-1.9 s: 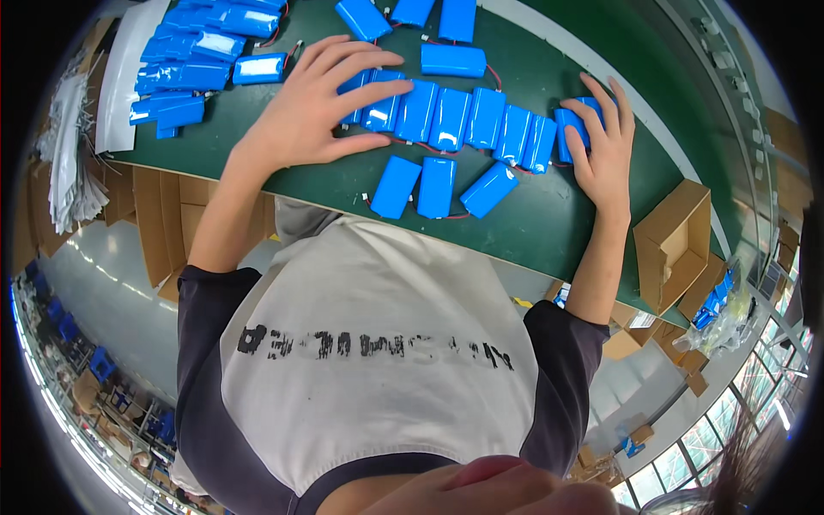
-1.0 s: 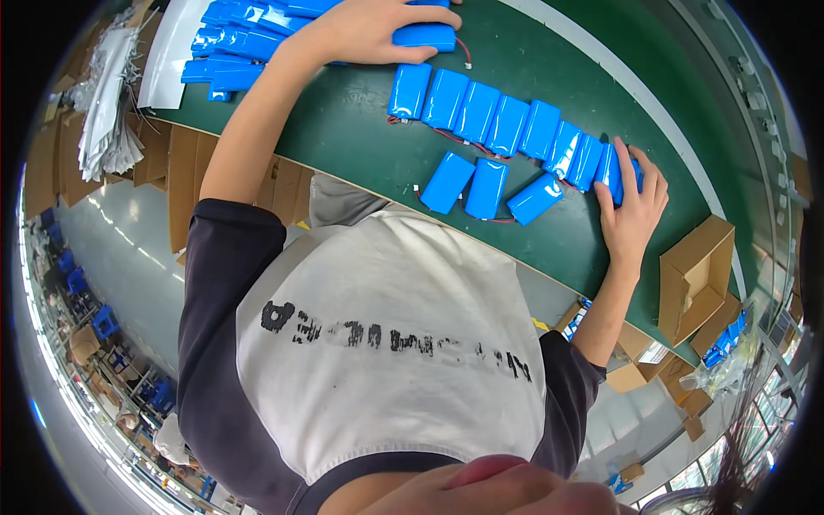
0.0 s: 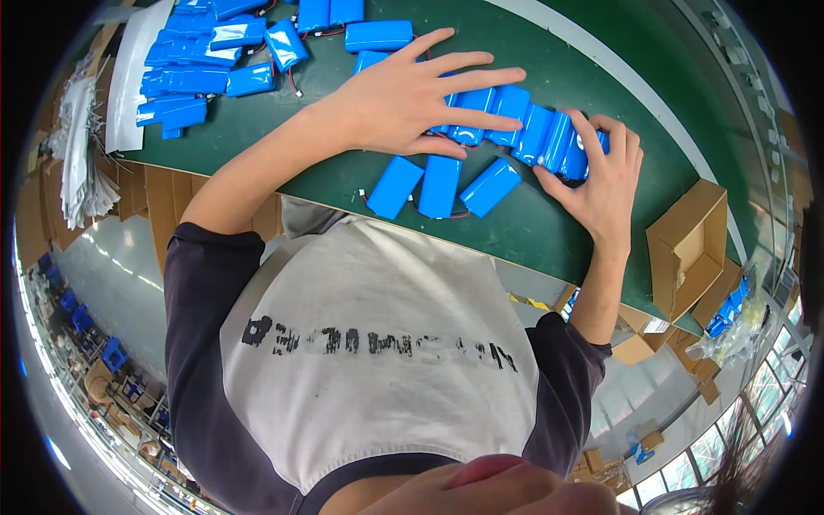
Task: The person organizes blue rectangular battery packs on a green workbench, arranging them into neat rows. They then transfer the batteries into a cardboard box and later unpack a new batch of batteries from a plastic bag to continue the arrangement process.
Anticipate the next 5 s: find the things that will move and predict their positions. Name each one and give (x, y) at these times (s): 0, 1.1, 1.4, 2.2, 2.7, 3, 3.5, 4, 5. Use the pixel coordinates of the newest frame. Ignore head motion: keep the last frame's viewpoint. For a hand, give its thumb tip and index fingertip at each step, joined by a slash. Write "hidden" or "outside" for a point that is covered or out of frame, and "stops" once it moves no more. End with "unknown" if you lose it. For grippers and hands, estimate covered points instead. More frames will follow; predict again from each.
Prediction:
blue battery pack: (344, 95) (344, 95) (344, 95) (394, 57) (441, 38) (441, 41) hidden hidden (430, 8)
blue battery pack: (440, 106) (442, 40) (442, 40) (442, 40) (473, 52) (471, 51) (445, 30) (457, 15) (465, 18)
blue battery pack: (472, 113) (475, 53) (475, 53) (475, 53) (506, 65) (505, 63) (481, 43) (491, 28) (493, 30)
blue battery pack: (507, 115) (508, 66) (508, 66) (508, 66) (538, 75) (537, 75) (514, 55) (522, 45) (526, 45)
blue battery pack: (532, 134) (541, 77) (541, 77) (541, 77) (561, 90) (559, 88) (543, 66) (551, 61) hidden
blue battery pack: (555, 142) (567, 93) (567, 93) (567, 93) (585, 108) (583, 108) (568, 84) (575, 76) hidden
blue battery pack: (575, 152) (589, 106) (589, 106) (588, 106) (603, 129) (603, 130) hidden hidden (590, 85)
blue battery pack: (596, 149) (604, 134) (604, 134) (600, 131) hidden hidden hidden hidden (627, 110)
blue battery pack: hidden (625, 141) (625, 141) (618, 141) (629, 146) (636, 149) (648, 154) (648, 154) (619, 124)
blue battery pack: (379, 36) (382, 11) (378, 24) (367, 63) (410, 38) (406, 38) hidden hidden (395, 2)
left hand: (461, 152)/(517, 131) (376, 43)/(404, 12) (401, 18)/(419, 6) (413, 86)/(414, 14) (436, 71)/(471, 21) (433, 74)/(464, 20) (455, 69)/(485, 7) (470, 52)/outside (577, 111)/(611, 66)
right hand: (538, 166)/(566, 113) (606, 135)/(619, 94) (615, 128)/(618, 97) (575, 145)/(604, 92) (577, 131)/(594, 89) (563, 131)/(591, 78) (530, 96)/(563, 47) (540, 88)/(569, 41) (581, 128)/(622, 76)

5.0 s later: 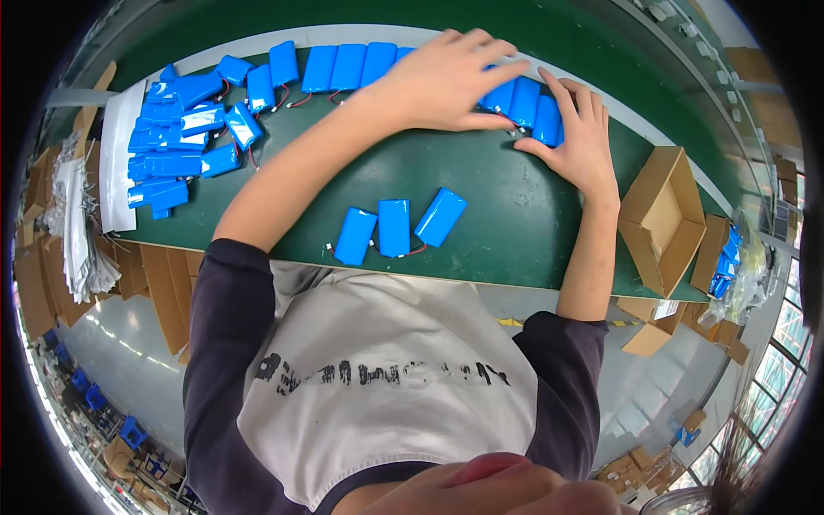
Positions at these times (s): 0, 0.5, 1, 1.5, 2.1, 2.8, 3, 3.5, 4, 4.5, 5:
blue battery pack: (498, 94) (530, 109) (536, 107) (543, 105) stops
blue battery pack: (524, 103) (549, 110) (556, 112) (564, 115) stops
blue battery pack: (547, 121) (571, 118) (575, 121) stops
blue battery pack: (355, 236) (355, 236) (355, 236) (358, 227) (362, 213) (381, 192) (381, 192) (381, 192) (378, 191) (400, 202) (535, 174)
blue battery pack: (394, 228) (394, 228) (394, 228) (389, 234) (388, 228) (406, 210) (406, 210) (406, 210) (409, 197) (425, 204) (550, 184)
blue battery pack: (440, 216) (440, 216) (440, 216) (413, 240) (407, 240) (558, 181) stops
blue battery pack: (283, 63) (283, 63) (283, 63) (283, 63) (281, 88) (312, 127) (305, 85) (313, 74) stops
blue battery pack: (260, 88) (260, 88) (260, 88) (260, 88) (266, 103) (287, 148) (293, 161) (293, 161) (315, 173) (379, 193) (516, 166)
blue battery pack: (243, 125) (243, 125) (243, 125) (243, 125) (243, 125) (243, 125) (243, 125) (243, 125) (290, 185) (350, 194) hidden
left hand: (506, 122)/(525, 68) (535, 133)/(544, 81) (482, 170)/(503, 108) (377, 260)/(372, 178) (294, 111)/(282, 72) (326, 156)/(313, 106) (316, 105)/(308, 68) (315, 112)/(298, 61) (319, 206)/(306, 145) (380, 228)/(382, 164) (510, 188)/(526, 140)
right hand: (517, 138)/(539, 74) (535, 140)/(556, 87) (555, 141)/(544, 109) (390, 260)/(356, 209) (388, 255)/(347, 224) (407, 232)/(363, 203) (406, 233)/(363, 204) (408, 232)/(361, 201) (399, 219)/(371, 192) (409, 234)/(404, 165) (524, 202)/(540, 139)

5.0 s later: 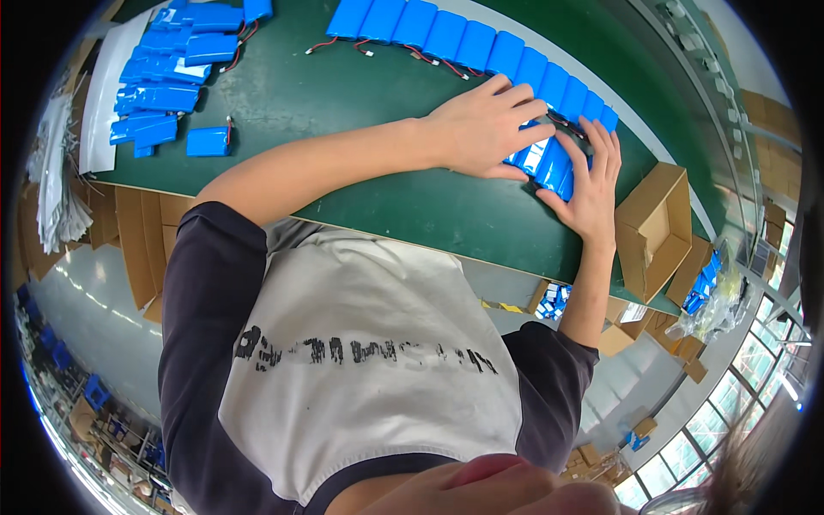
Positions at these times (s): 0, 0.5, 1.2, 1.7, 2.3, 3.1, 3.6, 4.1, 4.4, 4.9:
blue battery pack: (550, 164) (558, 145) (566, 149) stops
blue battery pack: (563, 176) (573, 159) (582, 161) stops
blue battery pack: (532, 152) (537, 139) (548, 135) stops
blue battery pack: (209, 142) (209, 142) (236, 139) (310, 140) (329, 166) (336, 149) (313, 130) (296, 134) (292, 142) (292, 142)
blue battery pack: hidden hidden hidden hidden (294, 158) (332, 133) (307, 135) (305, 140) stops
blue battery pack: hidden hidden hidden hidden (285, 148) (333, 130) (290, 136) stops
blue battery pack: hidden hidden hidden hidden (168, 150) (168, 150) (178, 145) (271, 142) (256, 146) (256, 146)
blue battery pack: hidden hidden hidden hidden hidden hidden (149, 127) (149, 127) (153, 127) (215, 158)
left hand: (519, 172)/(545, 129) (532, 164)/(560, 116) (259, 151)/(236, 125) (248, 54)/(228, 34) (304, 169)/(281, 105) (343, 168)/(321, 98) (202, 154)/(181, 137) (289, 169)/(286, 133) (177, 122)/(142, 110) (228, 184)/(211, 154)
right hand: (530, 188)/(559, 131) (538, 168)/(577, 108) (415, 183)/(403, 173) (316, 161)/(287, 126) (327, 181)/(277, 137) (340, 178)/(312, 97) (341, 170)/(297, 141) (327, 172)/(292, 143) (329, 168)/(293, 141) (334, 164)/(293, 138)

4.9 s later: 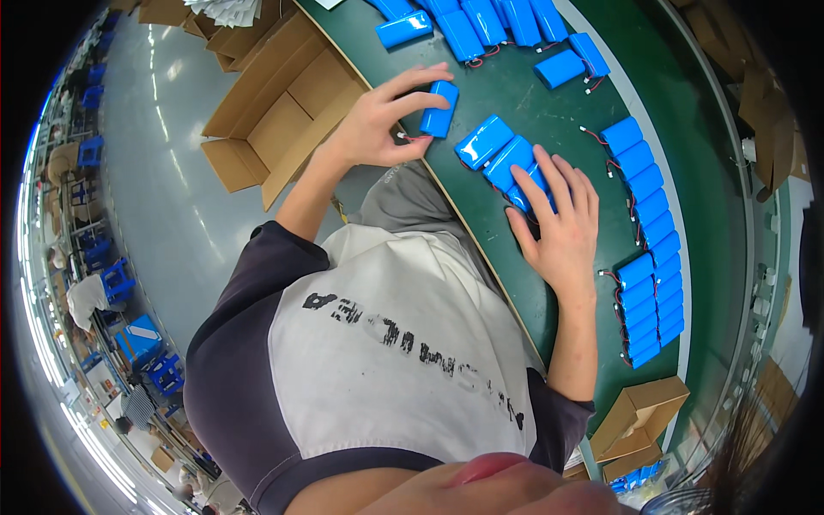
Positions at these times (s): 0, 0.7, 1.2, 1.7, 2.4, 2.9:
blue battery pack: (527, 188) (590, 227) hidden hidden hidden hidden
blue battery pack: (509, 162) (576, 206) (611, 228) (609, 207) stops
blue battery pack: (483, 142) (560, 187) (602, 207) (597, 183) stops
blue battery pack: (439, 109) (544, 165) (588, 185) (584, 157) stops
blue battery pack: (560, 68) (560, 68) (560, 68) (574, 77) (592, 89) (566, 75)
blue battery pack: (588, 54) (588, 54) (588, 54) (597, 58) (608, 105) (607, 107)
left hand: (424, 137)/(444, 105) (536, 202)/(586, 179) (572, 210)/(630, 186) (593, 86)/(617, 50) (603, 103)/(629, 93) (554, 84)/(589, 74)
right hand: (516, 211)/(518, 169) (551, 225)/(600, 188) (577, 217)/(639, 189) (582, 216)/(638, 188) stops

